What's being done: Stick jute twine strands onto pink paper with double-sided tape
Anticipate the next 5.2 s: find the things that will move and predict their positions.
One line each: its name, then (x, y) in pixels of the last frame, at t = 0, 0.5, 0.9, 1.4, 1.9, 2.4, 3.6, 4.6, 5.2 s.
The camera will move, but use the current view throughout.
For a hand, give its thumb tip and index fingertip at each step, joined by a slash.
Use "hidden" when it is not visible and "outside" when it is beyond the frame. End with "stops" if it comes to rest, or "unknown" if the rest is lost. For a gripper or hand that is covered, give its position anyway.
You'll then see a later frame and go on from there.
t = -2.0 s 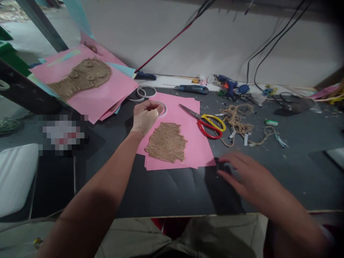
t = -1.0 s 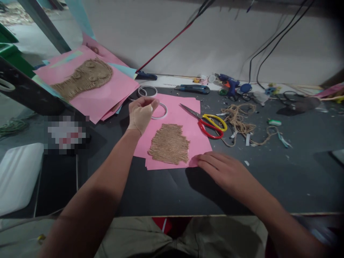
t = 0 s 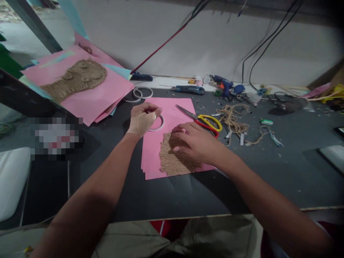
left hand: (161, 110)/(159, 111) (159, 109)/(159, 111) (160, 110)/(159, 111) (160, 110)/(160, 111) (161, 110)/(160, 112) (161, 110)/(160, 112) (164, 111)/(164, 112) (166, 113)/(165, 114) (166, 114)/(166, 114)
right hand: (175, 148)/(173, 137) (164, 152)/(161, 143) (166, 153)/(160, 143) (172, 145)/(166, 136) (167, 151)/(162, 142) (169, 143)/(169, 142) (171, 125)/(170, 125) (170, 129)/(172, 129) (167, 130)/(170, 128)

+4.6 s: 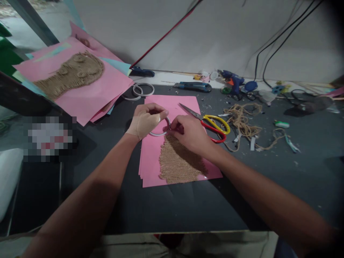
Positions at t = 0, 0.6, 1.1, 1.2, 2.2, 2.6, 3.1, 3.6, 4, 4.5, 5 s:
white double-sided tape roll: (159, 125) (159, 125) (160, 124) (160, 124) (159, 124) (159, 124) (157, 123) (161, 123) (168, 113) (173, 108) (168, 113)
left hand: (167, 113)/(166, 114) (167, 114)/(167, 114) (168, 115)/(168, 114) (168, 115)/(168, 113) (167, 117)/(168, 112) (165, 118)/(168, 113) (162, 108)/(162, 107) (166, 108)/(165, 108) (176, 118)/(174, 115) (173, 121)/(176, 116) (174, 122)/(177, 118)
right hand: (171, 131)/(173, 131) (168, 132)/(171, 130) (169, 131)/(170, 129) (170, 129)/(171, 128) (169, 129)/(172, 126) (170, 130)/(171, 126) (165, 127)/(169, 124) (164, 129)/(172, 117) (173, 118)/(182, 109) (176, 116)/(181, 113) (176, 117)/(183, 114)

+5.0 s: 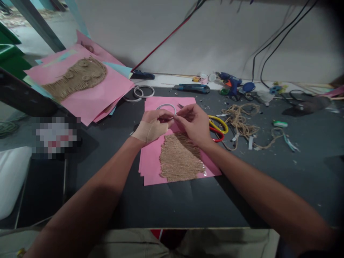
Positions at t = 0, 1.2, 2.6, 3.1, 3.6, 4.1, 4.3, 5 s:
white double-sided tape roll: (167, 113) (167, 115) (166, 113) (165, 112) (152, 104) stops
scissors with red and yellow handles: (207, 123) (207, 123) (207, 123) (204, 121) (200, 117) (195, 112) stops
left hand: (172, 122)/(175, 118) (172, 123)/(176, 120) (172, 120)/(174, 121) (170, 117)/(171, 116) (158, 102)/(157, 100) (158, 102)/(157, 99) (159, 102)/(157, 99) (160, 104)/(158, 99)
right hand: (174, 117)/(181, 114) (174, 119)/(180, 111) (198, 118)/(201, 116) (206, 130)/(216, 129) unknown

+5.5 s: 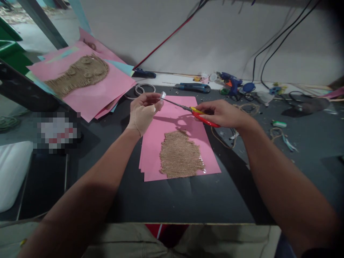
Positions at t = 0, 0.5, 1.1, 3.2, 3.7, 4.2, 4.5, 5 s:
white double-sided tape roll: (153, 101) (155, 102) (156, 108) (153, 111) (153, 110) (154, 107) stops
scissors with red and yellow handles: (194, 112) (197, 111) (198, 115) (199, 118) stops
small piece of white tape: (163, 95) (166, 98) (168, 113) (164, 114) (164, 113) (170, 115) (172, 117) (169, 126)
left hand: (162, 103)/(160, 97) (161, 106)/(161, 100) (170, 115)/(170, 112) (166, 112)/(167, 108) (166, 112)/(166, 108) (169, 114)/(169, 111) (172, 119)/(173, 115) (165, 109)/(165, 108)

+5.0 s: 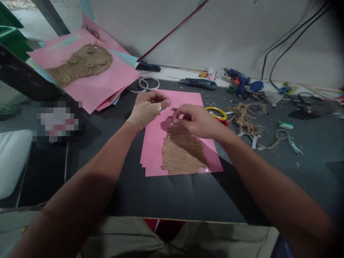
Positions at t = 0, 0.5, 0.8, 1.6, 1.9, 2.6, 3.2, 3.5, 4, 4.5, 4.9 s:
small piece of white tape: (173, 122) (165, 132) (165, 133) (166, 133) hidden hidden hidden hidden hidden (166, 132) (166, 131)
right hand: (175, 122)/(174, 123) (165, 129)/(164, 134) (166, 130)/(165, 136) (168, 130)/(167, 134) (169, 129)/(167, 134) (169, 130)/(169, 133) (171, 129)/(171, 133) (172, 130)/(172, 133) (172, 122)/(167, 125) (172, 126)/(169, 127) (171, 126)/(167, 127)

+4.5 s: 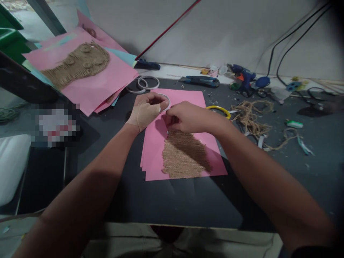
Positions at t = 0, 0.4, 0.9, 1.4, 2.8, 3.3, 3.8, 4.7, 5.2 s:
left hand: (167, 104)/(168, 104) (167, 104)/(167, 104) (167, 104)/(167, 103) (167, 104)/(168, 104) (167, 111)/(168, 109) (168, 109)/(167, 108) (167, 111)/(167, 109) (166, 109)/(167, 108) (165, 109)/(166, 107)
right hand: (173, 127)/(170, 128) (172, 128)/(168, 129) (171, 128)/(168, 128) (189, 125)/(190, 127) (168, 157)/(167, 140) (168, 152)/(167, 139) (169, 152)/(167, 138) (172, 125)/(171, 126) (170, 132)/(171, 133)

